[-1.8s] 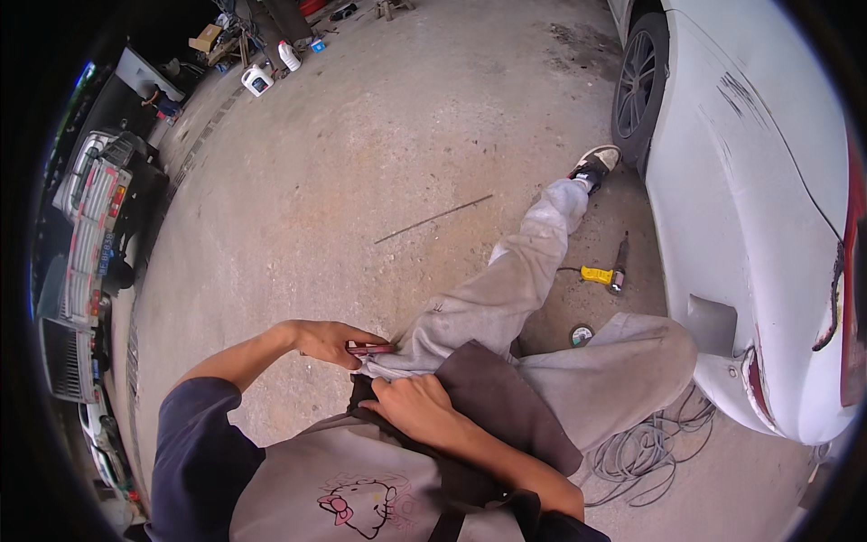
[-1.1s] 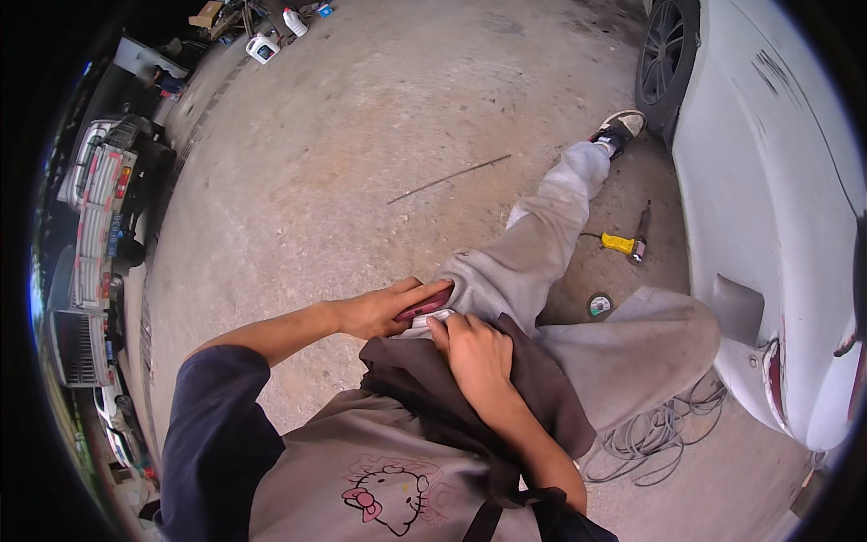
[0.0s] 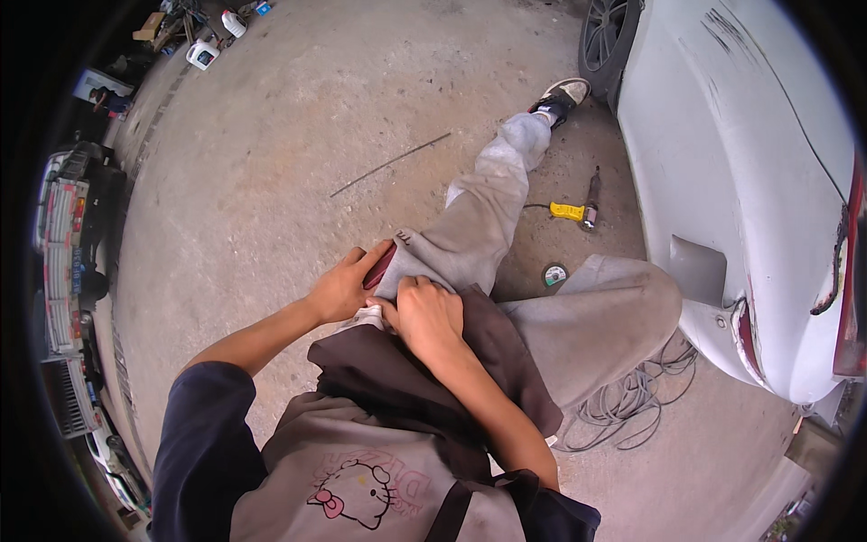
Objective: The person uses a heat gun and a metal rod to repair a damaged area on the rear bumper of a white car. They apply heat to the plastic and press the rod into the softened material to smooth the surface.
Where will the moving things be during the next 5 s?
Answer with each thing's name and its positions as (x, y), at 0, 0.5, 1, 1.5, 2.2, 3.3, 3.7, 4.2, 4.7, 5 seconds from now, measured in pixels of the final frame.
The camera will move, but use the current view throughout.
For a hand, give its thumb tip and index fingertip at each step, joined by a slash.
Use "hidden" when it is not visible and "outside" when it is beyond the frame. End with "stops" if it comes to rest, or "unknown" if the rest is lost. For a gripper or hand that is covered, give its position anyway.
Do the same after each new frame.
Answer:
dark red smartphone: (379, 266) (350, 311) hidden hidden hidden hidden hidden hidden hidden hidden
thin dark welding rod: hidden hidden hidden hidden (579, 371) (531, 352) (550, 362) (584, 379) (642, 407) (571, 303)
left hand: (380, 293)/(387, 242) (338, 326)/(376, 294) (362, 328)/(379, 283) (340, 293)/(344, 269) (338, 297)/(348, 282) (348, 217)/(358, 219) (366, 236)/(380, 219) (377, 214)/(397, 232) (526, 257)/(530, 260) (531, 253)/(547, 263)
right hand: (379, 296)/(409, 297) (384, 291)/(401, 301) (366, 303)/(384, 308) (359, 291)/(368, 290) (349, 301)/(353, 296) (507, 367)/(507, 374) (524, 367)/(520, 368) (533, 417)/(530, 422) (627, 453)/(619, 451) (573, 355)/(568, 350)

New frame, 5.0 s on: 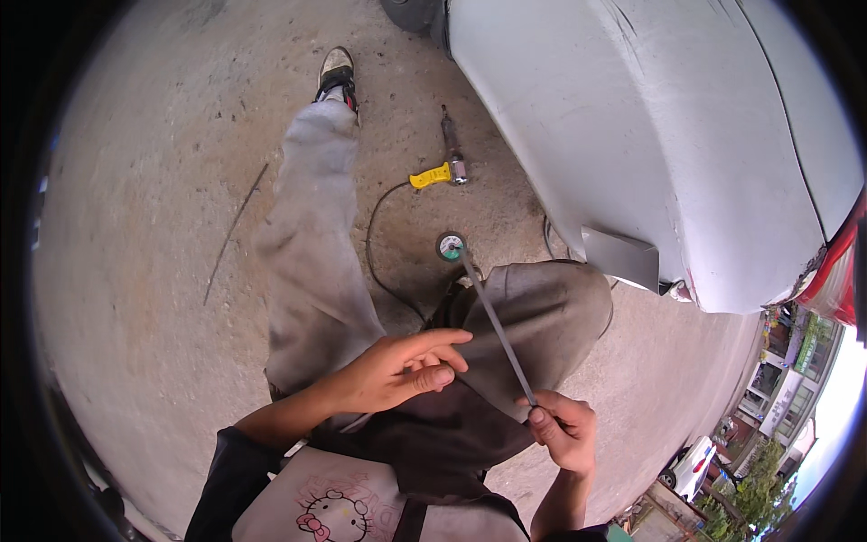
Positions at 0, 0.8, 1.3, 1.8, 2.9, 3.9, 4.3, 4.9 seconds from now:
thin dark welding rod: (497, 327) (332, 242) (327, 234) (270, 257) (550, 181) (510, 154) (510, 163) (525, 137)
heat gun with yellow handle: (455, 165) (455, 165) (450, 180) (501, 221) (615, 437) (631, 407) (633, 405) (621, 414)
left hand: (448, 366)/(464, 347) (326, 168)/(356, 183) (341, 174)/(368, 191) (275, 251)/(298, 258) (584, 225)/(572, 210) (573, 222)/(563, 201) (578, 229)/(573, 211) (588, 223)/(570, 209)
right hand: (532, 413)/(523, 403) (427, 187)/(421, 199) (431, 177)/(432, 188) (447, 249)/(469, 248) (583, 445)/(575, 429) (605, 404)/(595, 392) (602, 405)/(589, 392) (589, 418)/(580, 398)

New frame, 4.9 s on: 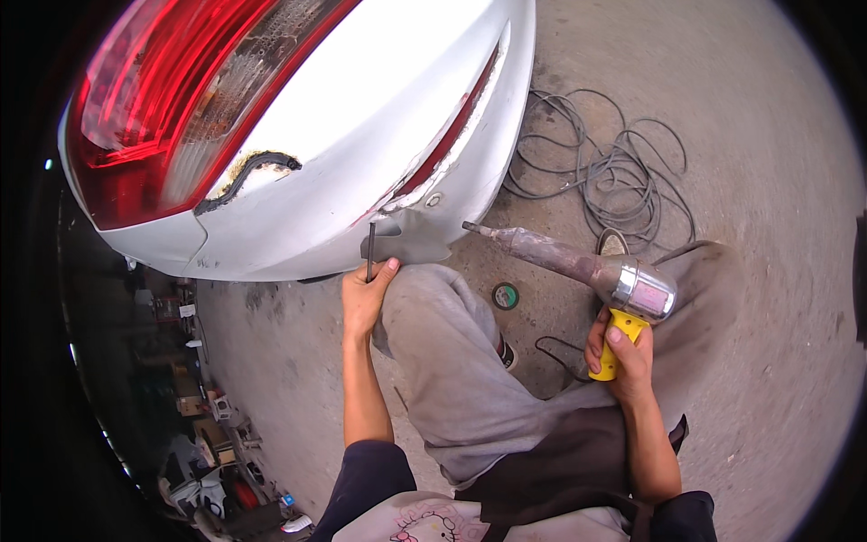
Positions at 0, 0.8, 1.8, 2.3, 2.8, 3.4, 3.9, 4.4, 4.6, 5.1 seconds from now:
thin dark welding rod: (370, 264) (421, 295) (463, 343) (466, 338) (468, 332) (471, 326) (482, 322) (489, 316) stops
heat gun with yellow handle: (627, 286) (667, 231) (627, 147) (632, 147) (604, 151) (601, 152) (595, 154) stops
left hand: (395, 262)/(395, 265) (411, 293)/(439, 292) (443, 300)/(462, 301) (437, 292)/(456, 292) (431, 283)/(452, 285) (434, 277)/(456, 277) (439, 274)/(460, 273) (448, 275)/(467, 272) unknown
right hand: (612, 331)/(602, 314) (664, 289)/(644, 260) (661, 182)/(636, 179) (657, 197)/(630, 183) (634, 200)/(603, 185) (632, 192)/(599, 186) (626, 200)/(591, 186) (624, 198)/(591, 186) (621, 200)/(591, 187) (612, 204)/(590, 190)

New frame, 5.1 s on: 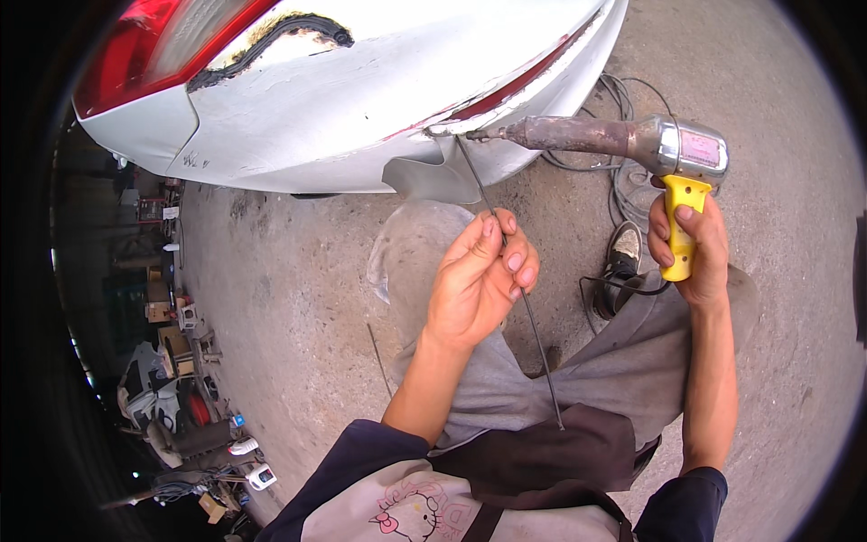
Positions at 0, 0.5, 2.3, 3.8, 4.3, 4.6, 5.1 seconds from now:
heat gun with yellow handle: (676, 149) (674, 157) (668, 165) stops
right hand: (684, 207)/(658, 183) (651, 201)/(657, 195) (644, 205)/(648, 212) stops

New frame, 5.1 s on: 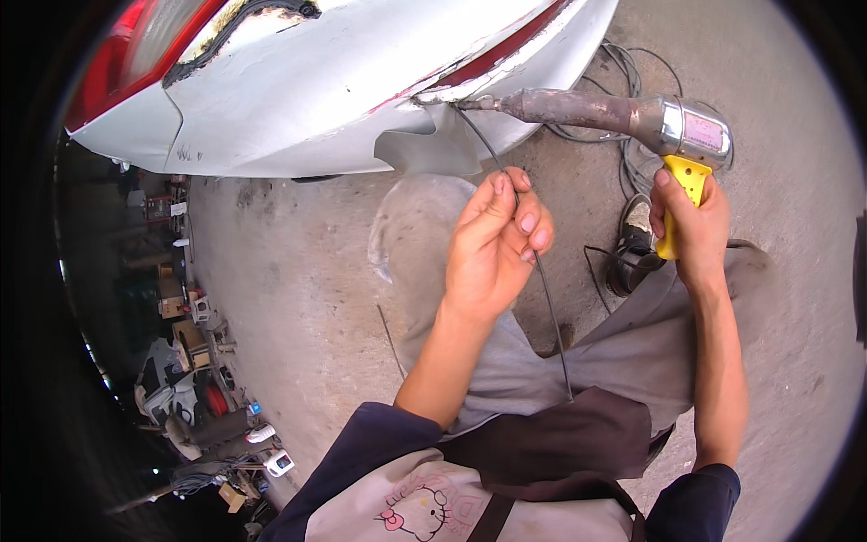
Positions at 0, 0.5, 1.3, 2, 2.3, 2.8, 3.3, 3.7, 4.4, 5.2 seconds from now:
thin dark welding rod: (535, 252) (536, 254) (532, 257) (511, 259) (504, 258) (503, 257) (506, 256) (506, 255) stops
left hand: (489, 177)/(519, 184) (494, 176)/(521, 180) (491, 173)/(521, 179) (472, 160)/(496, 164) (469, 161)/(493, 166) (473, 161)/(494, 164) stops

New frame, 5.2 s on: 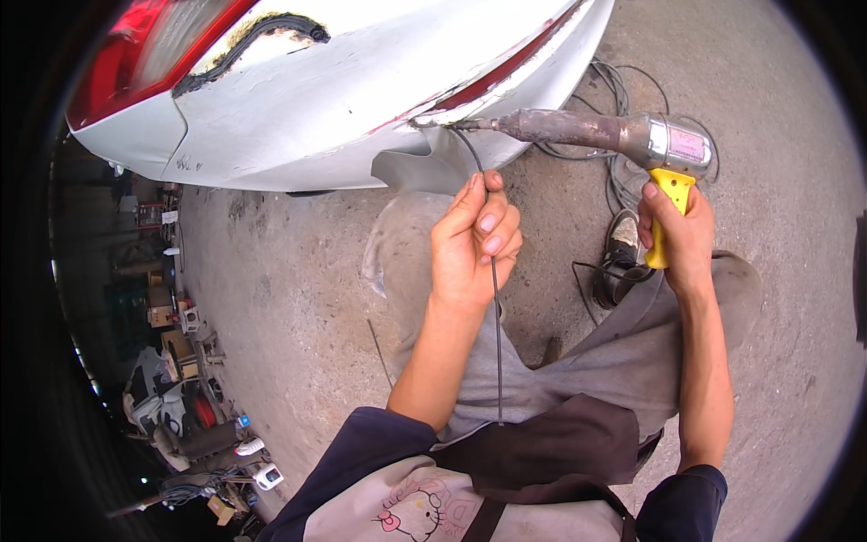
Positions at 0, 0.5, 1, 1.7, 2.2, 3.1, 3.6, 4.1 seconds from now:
thin dark welding rod: (493, 266) (492, 267) (484, 274) (471, 281) (472, 283) (481, 276) (497, 272) (502, 270)
left hand: (468, 178)/(489, 180) (466, 180)/(487, 183) (457, 186)/(477, 190) (447, 203)/(466, 207) (445, 205)/(466, 211) (453, 195)/(475, 201) (459, 186)/(481, 191) (464, 183)/(487, 189)

